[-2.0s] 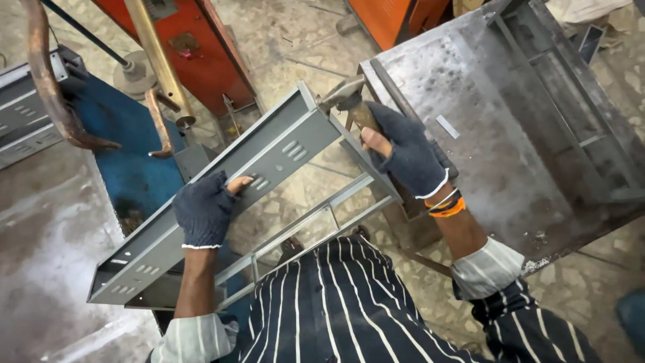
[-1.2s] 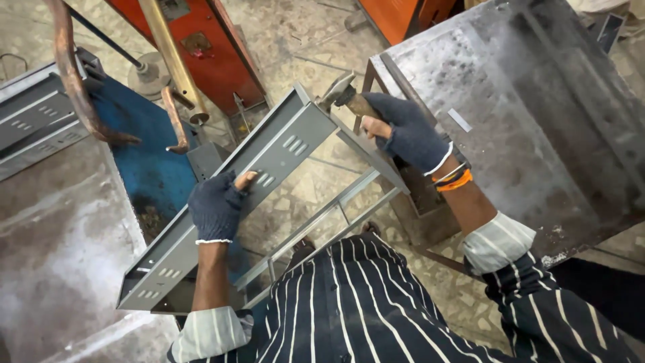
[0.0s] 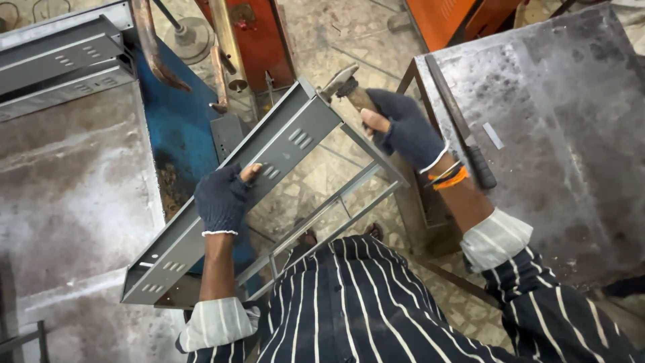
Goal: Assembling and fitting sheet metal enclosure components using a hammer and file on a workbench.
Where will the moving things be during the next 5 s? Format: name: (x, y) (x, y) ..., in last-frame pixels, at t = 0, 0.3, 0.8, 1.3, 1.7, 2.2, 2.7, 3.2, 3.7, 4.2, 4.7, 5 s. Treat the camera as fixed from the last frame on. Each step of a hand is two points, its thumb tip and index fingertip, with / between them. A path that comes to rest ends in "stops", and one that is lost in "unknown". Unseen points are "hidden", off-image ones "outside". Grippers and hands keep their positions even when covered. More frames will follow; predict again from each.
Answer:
grey sheet metal enclosure frame: (260, 192) (261, 193) (258, 194) (263, 190) (272, 193) (290, 192) (313, 172) (290, 169) (271, 163) (393, 144) (612, 139) outside
wooden-handled hammer: (358, 98) (361, 100) (364, 118) (360, 117) (379, 127) (321, 161) (376, 142) (402, 107) (391, 116) (517, 127) outside outside
left hand: (259, 165)/(240, 180) (260, 169)/(242, 174) (254, 168)/(234, 182) (257, 166)/(241, 181) (279, 177)/(263, 172) (321, 178)/(308, 170) (317, 188)/(296, 183) (269, 150)/(260, 152) (279, 174)/(249, 171) (383, 167)/(341, 164) (597, 125)/(566, 94) outside
right hand: (365, 113)/(359, 99) (368, 116)/(363, 97) (371, 132)/(368, 131) (366, 132)/(361, 125) (362, 144)/(368, 120) (324, 171)/(326, 149) (352, 162)/(357, 137) (363, 144)/(366, 117) (351, 141)/(359, 114) (485, 136)/(507, 104) outside outside

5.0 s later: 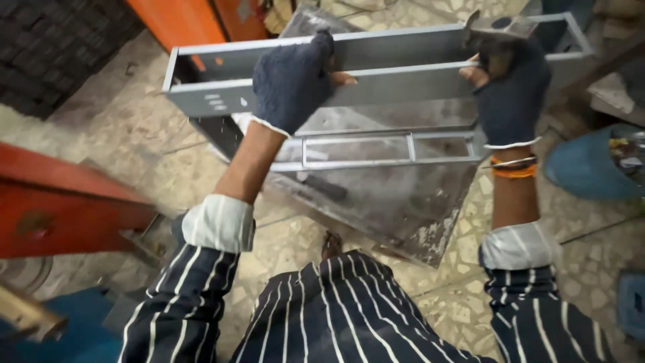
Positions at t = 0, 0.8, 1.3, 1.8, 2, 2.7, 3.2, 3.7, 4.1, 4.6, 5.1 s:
grey sheet metal enclosure frame: (378, 99) (391, 51) (398, 40) (344, 69) (344, 69) (344, 69) (344, 69) (344, 69) (344, 69) (344, 69) hidden
wooden-handled hammer: (499, 48) (477, 52) (486, 35) (348, 144) (306, 140) (269, 128) stops
long flat file with dark handle: (307, 182) (307, 182) (307, 182) (307, 182) (307, 182) (268, 157) (243, 196) outside outside outside outside
left hand: (354, 79)/(322, 59) (370, 5)/outside (372, 17)/outside (280, 196)/(276, 183) (259, 225)/(260, 224) (245, 225)/(249, 229) outside outside outside outside outside
right hand: (465, 74)/(483, 63) (466, 51)/(483, 37) (473, 40)/(494, 15) (337, 143)/(343, 125) (305, 146)/(304, 135) (310, 181)/(307, 164) (270, 222)/(262, 212) outside (75, 331)/(69, 314) outside/(45, 361) outside

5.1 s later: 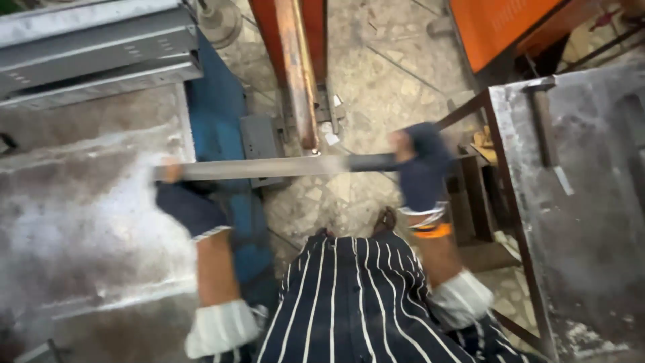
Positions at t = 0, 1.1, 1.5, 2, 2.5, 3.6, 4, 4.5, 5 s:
long flat file with dark handle: (287, 166) (300, 179) (322, 161) (350, 161) (386, 149) (326, 150) (375, 152) (362, 128) (324, 117)
left hand: (168, 159)/(178, 162) (181, 157)/(188, 167) (208, 151)/(219, 170) (240, 161)/(249, 171) (276, 163)/(285, 177) (225, 139)/(220, 125) (295, 144)/(288, 152) (275, 165)/(281, 165) (271, 188)/(277, 184)
right hand: (398, 133)/(402, 139) (404, 158)/(412, 163) (436, 132)/(444, 142) (480, 122)/(484, 132) (512, 82)/(523, 100) (441, 137)/(441, 139) (488, 172)/(466, 147) (457, 107)/(434, 90) (387, 90)/(366, 82)

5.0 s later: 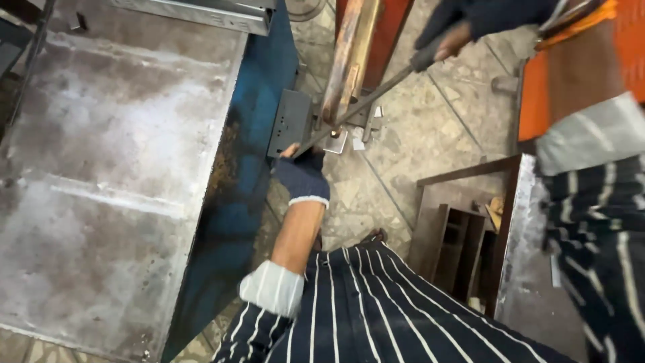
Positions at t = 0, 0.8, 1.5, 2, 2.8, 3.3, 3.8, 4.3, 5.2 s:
long flat file with dark handle: (363, 104) (368, 114) (361, 117) (411, 126) (365, 148) (373, 132) (415, 137) (421, 138) (295, 119)
left hand: (289, 148)/(296, 147) (287, 156)/(293, 156) (293, 168)/(309, 169) (331, 157)/(333, 156) (330, 212)/(328, 215) (313, 182)/(323, 192) (328, 144)/(320, 136) (335, 145)/(328, 145) (233, 91)/(243, 88)
right hand: (429, 89)/(414, 77) (372, 80)/(359, 69) (396, 83)/(378, 66) (525, 84)/(514, 70) (420, 14)/(422, 19) (486, 15)/(486, 26) (584, 88)/(568, 106) (586, 97)/(569, 116) (383, 132)/(388, 142)

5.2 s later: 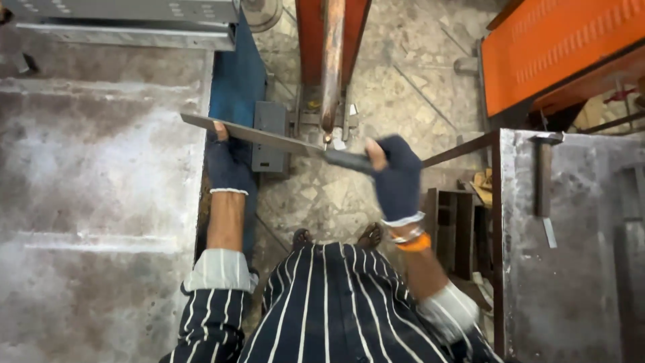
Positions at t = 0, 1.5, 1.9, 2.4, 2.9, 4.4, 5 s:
long flat file with dark handle: (282, 143) (336, 150) (300, 120) (297, 140) (369, 106) (286, 133) (283, 110)
left hand: (215, 124)/(224, 118) (296, 97)/(294, 101) (253, 81)/(253, 88) (231, 131)/(227, 132) (283, 160)/(280, 155) (220, 123)/(213, 122) (228, 83)/(221, 81)
right hand: (372, 145)/(378, 153) (406, 221)/(404, 196) (370, 166)/(371, 146) (368, 160)/(361, 130) (486, 65)/(479, 60) (412, 135)/(421, 130) (407, 148)/(409, 140)

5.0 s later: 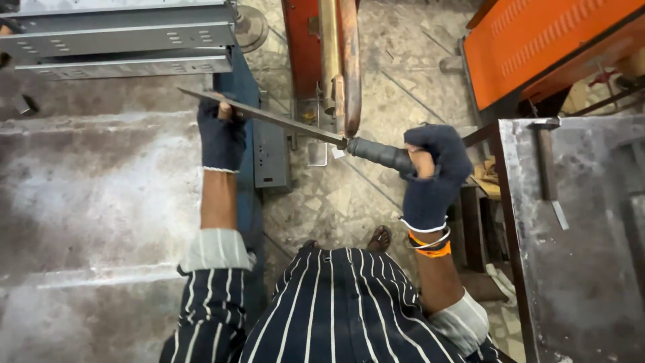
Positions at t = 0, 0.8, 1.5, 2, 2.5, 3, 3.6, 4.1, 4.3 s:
long flat file with dark handle: (297, 126) (370, 141) (390, 141) (365, 122) (339, 141) (377, 120) (352, 156) (349, 174) (339, 177)
left hand: (235, 105)/(228, 103) (307, 72)/(312, 77) (312, 102)/(319, 114) (284, 162)/(281, 158) (298, 208)/(298, 195) (292, 185)/(301, 169) (267, 190)/(277, 183) (264, 173)/(272, 168) (257, 171)/(259, 169)
right hand: (429, 150)/(431, 143) (466, 219)/(457, 197) (501, 184)/(488, 152) (466, 76)/(443, 67) (400, 58)/(383, 55) (426, 120)/(408, 109) (473, 117)/(457, 104) (463, 188)/(455, 170) (445, 192)/(440, 177)

